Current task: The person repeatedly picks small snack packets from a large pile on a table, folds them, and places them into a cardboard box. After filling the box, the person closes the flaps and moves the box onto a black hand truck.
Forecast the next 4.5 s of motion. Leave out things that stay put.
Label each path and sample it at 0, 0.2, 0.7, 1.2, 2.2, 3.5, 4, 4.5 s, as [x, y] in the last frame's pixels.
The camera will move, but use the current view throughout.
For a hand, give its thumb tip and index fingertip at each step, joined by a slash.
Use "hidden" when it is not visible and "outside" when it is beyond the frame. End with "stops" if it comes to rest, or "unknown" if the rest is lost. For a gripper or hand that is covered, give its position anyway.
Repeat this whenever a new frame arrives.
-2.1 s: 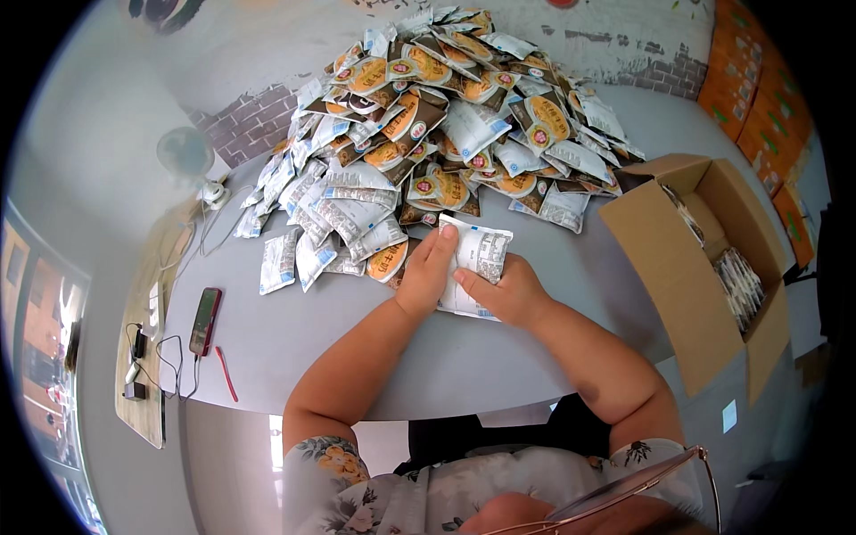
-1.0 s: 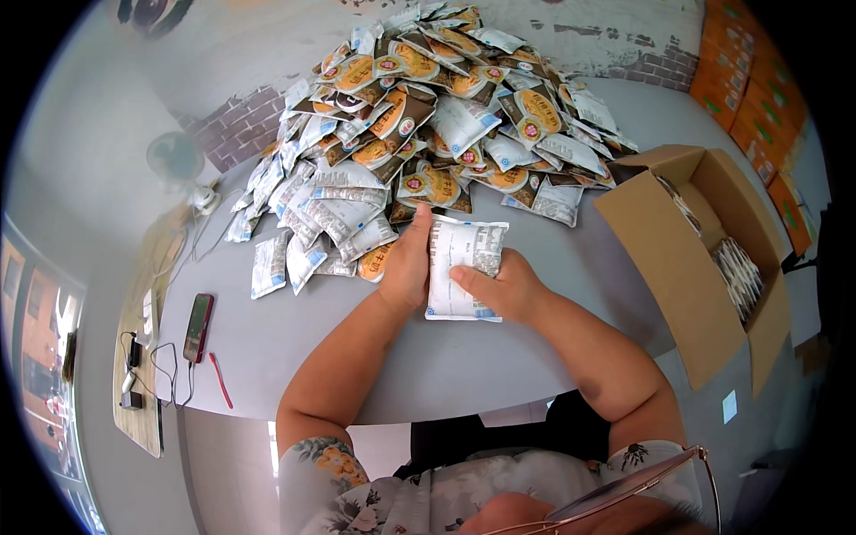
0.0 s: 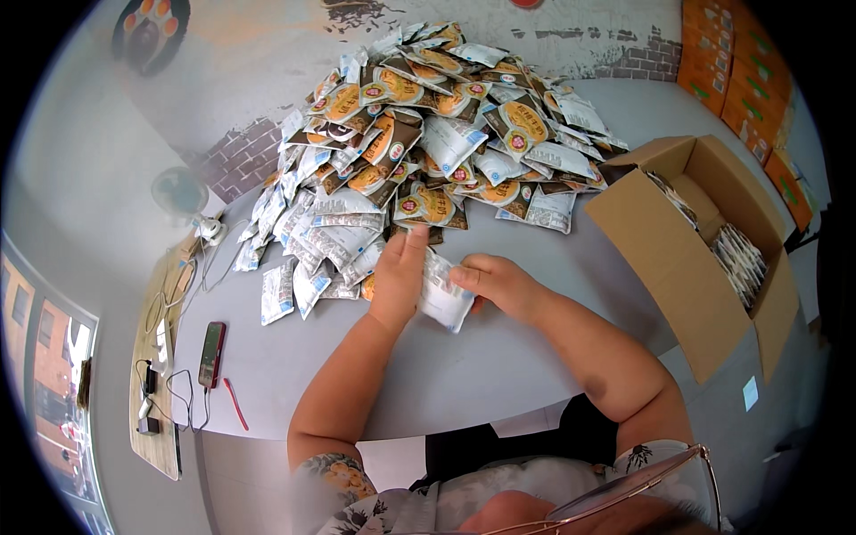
snack packet with white printed back: [444, 290] [452, 282] [464, 287] [467, 289] [460, 283] [461, 285] [458, 286] [447, 267]
left hand: [417, 227]/[425, 252] [411, 231]/[429, 240] [451, 263]/[447, 267] [448, 255]/[453, 258] [425, 252]/[444, 253] [435, 255]/[445, 257] [436, 253]/[444, 256] [405, 239]/[432, 238]
right hand: [448, 278]/[449, 287] [444, 280]/[449, 267] [465, 257]/[468, 264] [466, 241]/[473, 268] [458, 257]/[458, 262] [458, 251]/[464, 267] [462, 244]/[467, 271] [456, 255]/[450, 263]

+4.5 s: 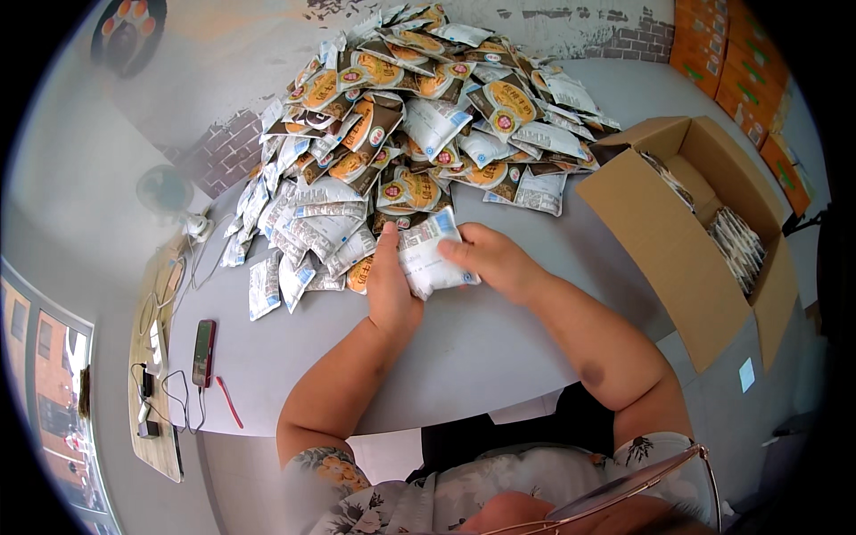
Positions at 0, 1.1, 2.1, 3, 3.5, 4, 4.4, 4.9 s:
snack packet with white printed back: [433, 254] [455, 257] [451, 263] [462, 249] [461, 253] [463, 256] [443, 244] [448, 253]
left hand: [389, 227]/[417, 224] [469, 288]/[463, 257] [458, 298]/[449, 249] [459, 283]/[453, 239] [455, 267]/[458, 245] [453, 263]/[458, 245] [430, 243]/[438, 228] [441, 256]/[450, 235]
right hand: [442, 241]/[437, 249] [471, 228]/[447, 232] [462, 253]/[468, 257] [460, 244]/[456, 229] [463, 233]/[457, 225] [457, 232]/[454, 230] [448, 235]/[446, 236] [457, 240]/[447, 243]

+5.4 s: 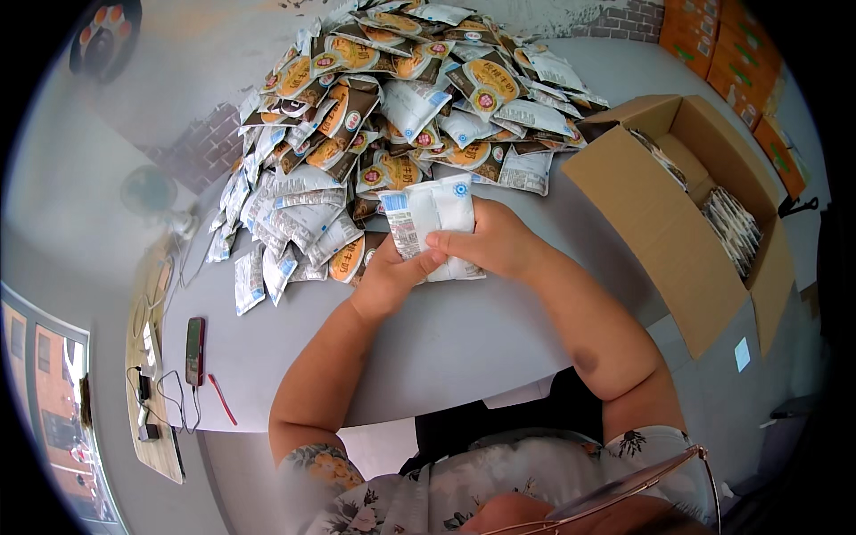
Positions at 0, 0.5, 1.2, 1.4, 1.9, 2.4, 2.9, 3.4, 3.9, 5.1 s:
snack packet with white printed back: [433, 229] [431, 233] [431, 248] [426, 242] [412, 231] [416, 239] [429, 242] [450, 200] [498, 197] [660, 147]
left hand: [440, 251]/[442, 226] [430, 242]/[440, 224] [412, 224]/[427, 222] [390, 216]/[423, 217] [395, 217]/[409, 212] [406, 253]/[410, 229] [409, 229]/[419, 216] [405, 228]/[427, 226] [432, 224]/[439, 228] [432, 243]/[434, 244]
right hand: [436, 238]/[430, 224] [431, 235]/[427, 223] [436, 227]/[438, 218] [431, 224]/[429, 214] [423, 257]/[428, 227] [423, 266]/[414, 225] [426, 247]/[417, 228] [449, 198]/[443, 181] [517, 181]/[503, 172] [660, 150]/[666, 149]

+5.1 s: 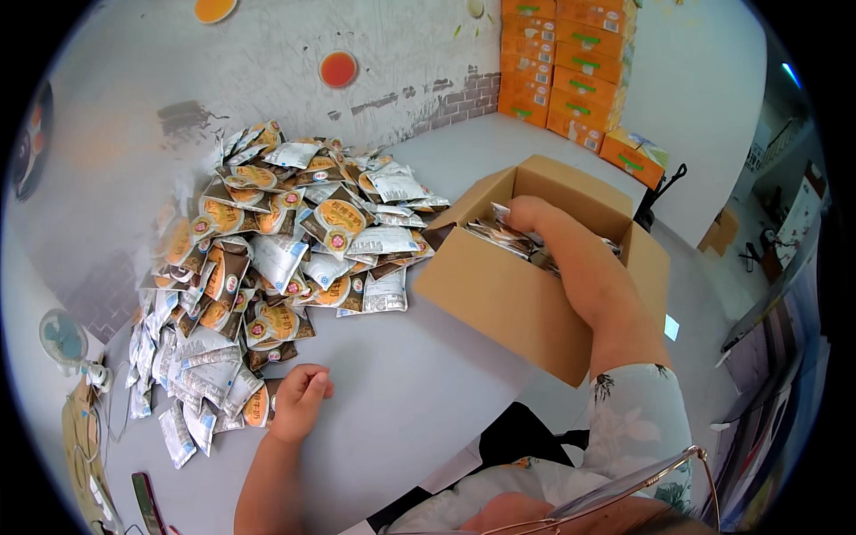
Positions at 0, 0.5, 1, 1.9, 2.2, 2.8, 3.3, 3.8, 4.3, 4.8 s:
brown and orange walnut milk packet: [333, 290] [333, 290] [333, 290] [325, 302] [277, 352] [304, 378] [303, 364] [310, 386] stops
left hand: [323, 375]/[325, 375] [322, 373]/[325, 373] [327, 367]/[331, 369] [329, 355]/[333, 355] [281, 348]/[298, 339] [288, 367]/[295, 350] [312, 375]/[318, 367] [332, 393]/[321, 376] [332, 395]/[321, 374] [336, 396]/[327, 377]
right hand: [506, 221]/[512, 217] [490, 215]/[507, 213] [481, 219]/[500, 215] [338, 301]/[344, 296] [313, 394]/[307, 387] [302, 376]/[297, 355] [300, 363]/[296, 350] [295, 361]/[298, 359] [297, 355]/[302, 363] [303, 341]/[303, 356]

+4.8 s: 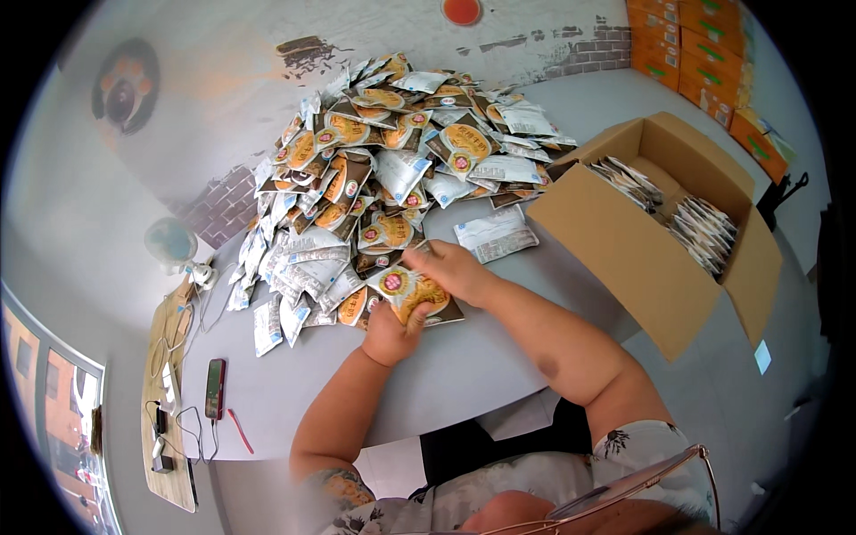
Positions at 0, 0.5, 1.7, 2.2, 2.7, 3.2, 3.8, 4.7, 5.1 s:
brown and orange walnut milk packet: [412, 290] [416, 295] [418, 297] [415, 296] [405, 288] [403, 289] [393, 300] [401, 311] [406, 317]
left hand: [432, 309]/[428, 289] [437, 314]/[432, 292] [435, 312]/[431, 292] [427, 312]/[423, 290] [402, 303]/[407, 288] [371, 274]/[388, 265] [364, 271]/[387, 265] [393, 289]/[376, 263] [419, 295]/[404, 278]
right hand: [410, 246]/[408, 263] [417, 239]/[410, 263] [421, 244]/[411, 266] [413, 254]/[406, 275] [400, 279]/[400, 288] [400, 285]/[395, 276] [398, 298]/[393, 285] [405, 310]/[403, 299] [410, 325]/[412, 314]

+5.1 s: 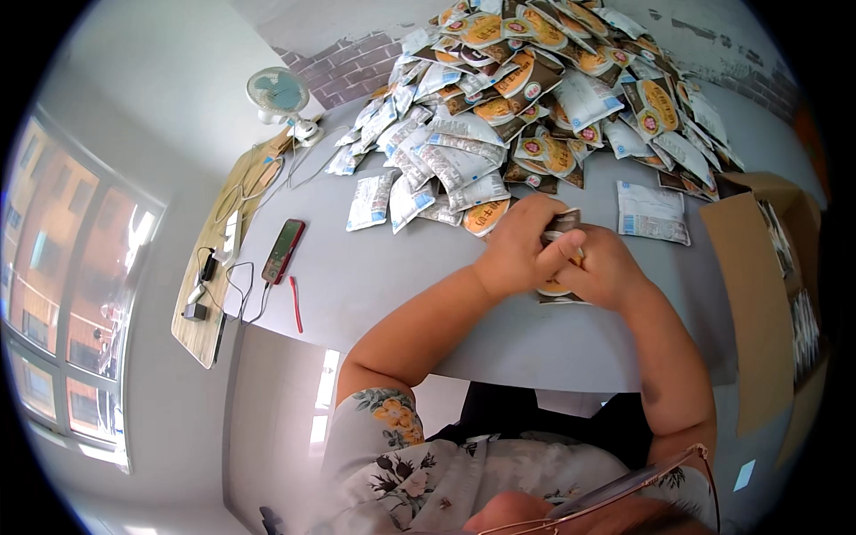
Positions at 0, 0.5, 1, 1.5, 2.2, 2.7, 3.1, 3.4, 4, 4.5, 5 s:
brown and orange walnut milk packet: [562, 258] [534, 227] [555, 242] [551, 235] [543, 192] [569, 209] [572, 220] [568, 222] [573, 223] [570, 216] [563, 213]
left hand: [575, 238]/[562, 211] [502, 173]/[515, 182] [526, 192]/[548, 201] [523, 186]/[547, 200] [488, 177]/[523, 171] [569, 235]/[569, 214] [572, 236]/[579, 224] [569, 239]/[569, 228] [571, 240]/[579, 232] [562, 232]/[567, 222] [568, 235]/[564, 224]
right hand: [551, 265]/[554, 253] [558, 219]/[567, 222] [559, 218]/[570, 224] [573, 193]/[570, 226] [583, 194]/[561, 175] [599, 183]/[585, 169] [599, 183]/[587, 199] [606, 174]/[588, 198] [603, 176]/[585, 202] [591, 189]/[583, 202] [608, 174]/[593, 201]

